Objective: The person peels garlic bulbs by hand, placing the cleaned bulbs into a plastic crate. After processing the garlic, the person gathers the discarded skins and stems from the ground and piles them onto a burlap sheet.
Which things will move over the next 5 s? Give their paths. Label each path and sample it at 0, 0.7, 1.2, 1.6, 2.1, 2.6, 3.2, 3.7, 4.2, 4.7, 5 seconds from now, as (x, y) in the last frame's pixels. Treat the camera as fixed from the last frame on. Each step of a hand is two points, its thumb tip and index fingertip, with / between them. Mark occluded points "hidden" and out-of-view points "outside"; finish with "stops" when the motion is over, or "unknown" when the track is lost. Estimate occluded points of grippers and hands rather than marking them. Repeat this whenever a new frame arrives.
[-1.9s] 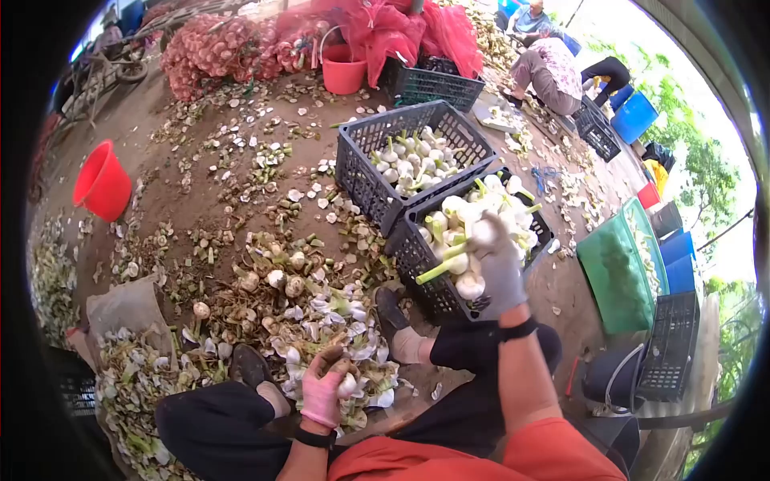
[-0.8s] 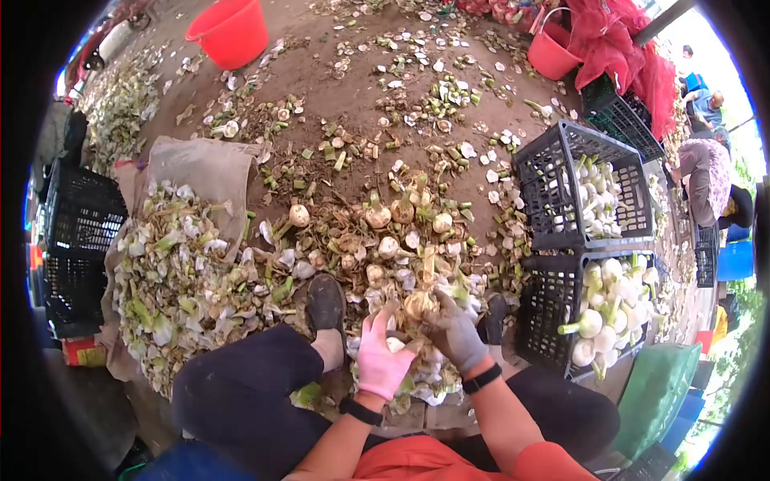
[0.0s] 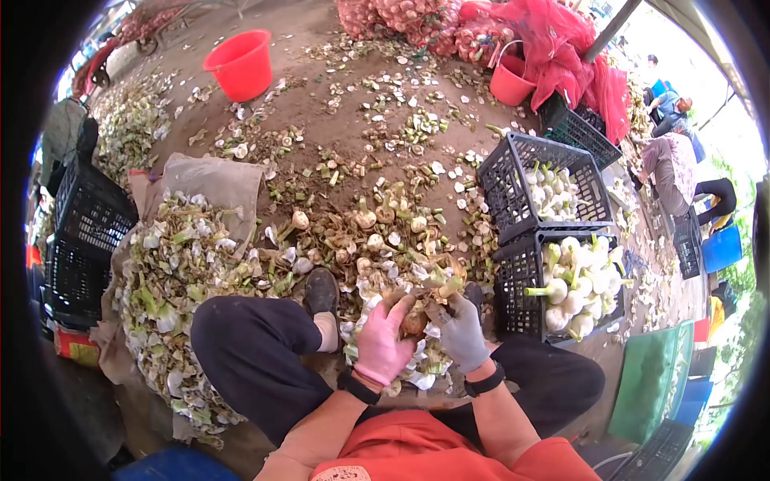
small peeled garlic bulb: (388, 323) (397, 345) (387, 337) (388, 342) (391, 348) (381, 328) (382, 320) (394, 325) (386, 323) (397, 328) (419, 336)
large garlic bulb with long stem: (415, 320) (409, 310) (417, 306) (415, 318) (424, 332) (408, 298) (398, 288) (413, 290) (401, 288) (421, 295) (464, 306)
left hand: (412, 334)/(412, 297) (401, 315)/(406, 296) (391, 301)/(392, 293) (408, 324)/(404, 309) (403, 320)/(404, 311) (375, 297)/(393, 289) (376, 296)/(395, 290) (398, 307)/(399, 291) (380, 297)/(380, 292) (396, 302)/(395, 297) (421, 308)/(418, 301)
right hand: (427, 306)/(426, 288) (447, 314)/(439, 294) (452, 307)/(445, 291) (437, 317)/(430, 306) (436, 319)/(432, 309) (447, 331)/(449, 290) (428, 354)/(421, 337) (420, 312)/(424, 306) (454, 317)/(453, 295) (460, 326)/(465, 293) (453, 329)/(461, 294)

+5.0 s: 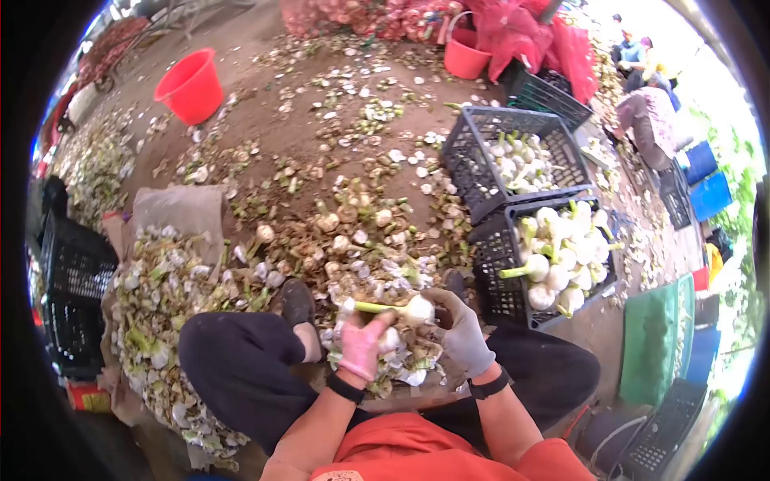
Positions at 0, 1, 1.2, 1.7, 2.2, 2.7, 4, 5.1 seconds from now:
small peeled garlic bulb: (387, 340) (367, 311) (355, 301) (356, 317) (351, 337) (362, 352) (350, 334) (395, 351)
large garlic bulb with green stem: (360, 200) (354, 187) (354, 213) (366, 292) (367, 313) (369, 326) (368, 300) (422, 320)
left hand: (384, 311)/(381, 303) (372, 306)/(368, 292) (354, 287)/(352, 282) (379, 311)/(352, 273) (381, 328)/(357, 292) (345, 300)/(375, 310) (341, 303)/(357, 294) (398, 321)/(401, 315)
right hand: (419, 330)/(424, 291) (360, 195)/(363, 179) (363, 209)/(363, 201) (380, 270)/(376, 260) (390, 306)/(384, 288) (407, 319)/(394, 309) (401, 356)/(393, 327) (418, 330)/(418, 301)

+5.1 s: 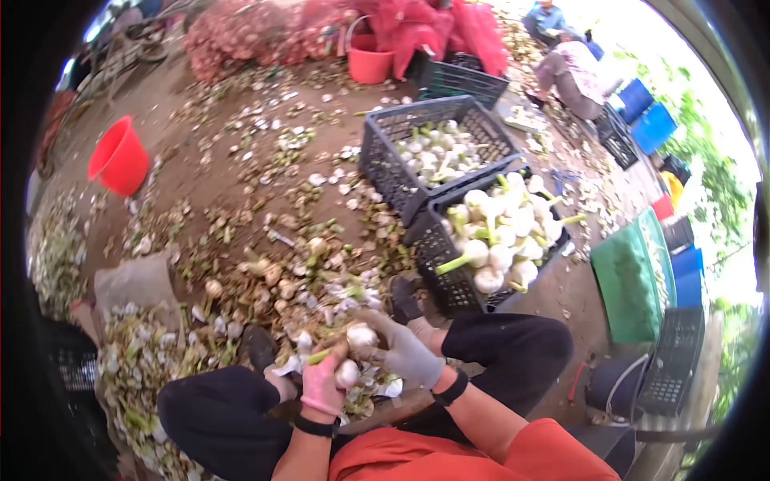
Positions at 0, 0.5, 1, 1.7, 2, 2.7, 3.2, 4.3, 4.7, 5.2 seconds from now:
small peeled garlic bulb: (346, 374) (363, 370) (366, 364) (377, 354) (371, 350) (307, 339) (303, 347) (315, 381) (316, 388) (317, 397)
large garlic bulb with green stem: (361, 339) (387, 336) (385, 329) (393, 311) (479, 209) hidden hidden hidden hidden hidden
garlic bulb with green stem: (316, 245) (316, 245) (316, 245) (316, 245) (316, 245) (310, 250) (314, 326) (314, 342) (329, 351) (338, 361)
left hand: (340, 346)/(343, 338) (362, 342)/(375, 333) (361, 332)/(370, 324) (377, 325)/(377, 316) (371, 322)/(373, 311) (308, 327)/(305, 320) (317, 339)/(295, 312) (317, 360)/(308, 334) (329, 368)/(316, 337) (309, 367)/(324, 341)
right hand: (359, 349)/(352, 322) (420, 320)/(399, 310) (413, 310)/(411, 304) (401, 326)/(395, 287) (481, 225)/(479, 204) (314, 252)/(308, 246) (309, 304)/(306, 292) (339, 321)/(326, 309) (340, 337)/(325, 323) (331, 327)/(324, 321)

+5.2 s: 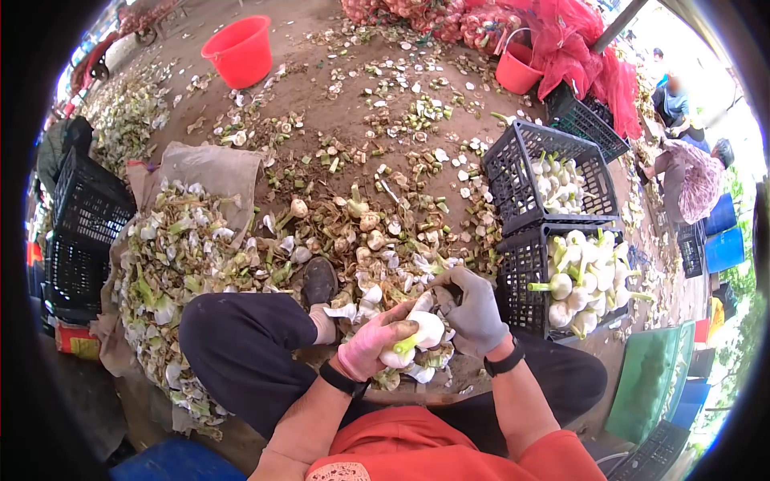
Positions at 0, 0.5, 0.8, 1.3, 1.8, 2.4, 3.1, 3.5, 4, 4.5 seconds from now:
small peeled garlic bulb: (396, 355) (484, 254) (515, 211) hidden hidden hidden hidden hidden hidden hidden
garlic bulb with green stem: (425, 328) (424, 289) (537, 210) hidden hidden hidden hidden hidden hidden hidden
small garlic bulb with short stem: (375, 239) (375, 239) (380, 240) (388, 241) (418, 284) (424, 304) (417, 302) (415, 295) (411, 306) (405, 291)
left hand: (411, 322)/(425, 303) (429, 300)/(419, 281) (402, 228)/(399, 216) (391, 251)/(390, 233) (428, 299)/(416, 270) (439, 322)/(421, 284) (415, 315)/(416, 285) (410, 307)/(413, 282) (404, 308)/(413, 293) (407, 288)/(406, 283)
right hand: (440, 293)/(437, 285) (447, 291)/(422, 283) (545, 213)/(526, 201) (446, 238)/(445, 232) (431, 272)/(429, 259) (444, 294)/(439, 282) (447, 271)/(443, 256) (436, 293)/(429, 278) (433, 294)/(431, 284) (422, 305)/(421, 271)

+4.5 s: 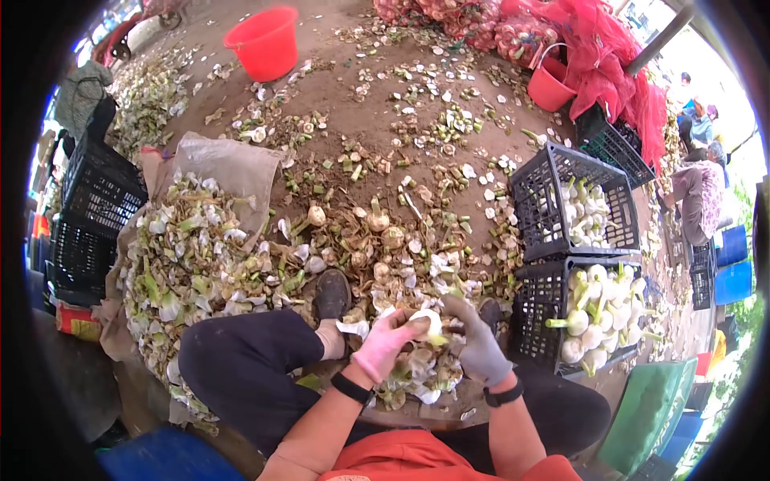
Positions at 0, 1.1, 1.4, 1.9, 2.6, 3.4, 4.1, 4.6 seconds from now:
medium garlic bulb with stem: (393, 237) (434, 303) (432, 317) (415, 309) (432, 336) (422, 329) (423, 335) hidden
left hand: (428, 324)/(426, 315) (451, 315)/(445, 277) (441, 347)/(442, 302) (412, 323)/(414, 297) (431, 356)/(437, 321) (416, 331)/(431, 319) (444, 353)/(434, 322) (381, 247)/(366, 227)
right hand: (440, 339)/(443, 304) (446, 292)/(446, 291) (453, 316)/(449, 314) (447, 333)/(442, 320) (470, 307)/(469, 294) (456, 339)/(454, 329) (444, 340)/(443, 313) (558, 237)/(542, 226)

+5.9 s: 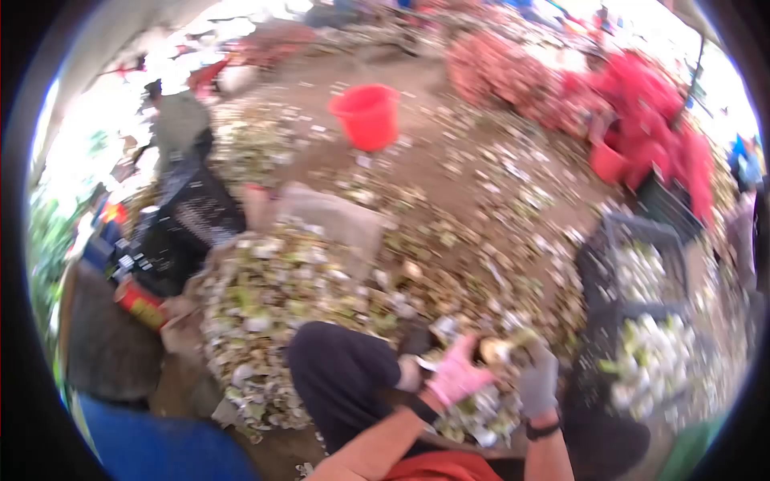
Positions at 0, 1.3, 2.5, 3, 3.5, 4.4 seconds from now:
plump garlic bulb with green stem: (494, 351) (488, 360) (483, 381) (481, 374) (506, 379) hidden
left hand: (498, 367)/(493, 336) (485, 377)/(485, 342) (485, 382)/(492, 352) (486, 388)/(486, 337) (510, 395)/(512, 348) (474, 331)/(468, 311)
right hand: (516, 356)/(511, 347) (507, 367)/(506, 355) (519, 356)/(520, 353) (491, 371)/(492, 356) (517, 378)/(523, 356) (692, 326)/(699, 318)

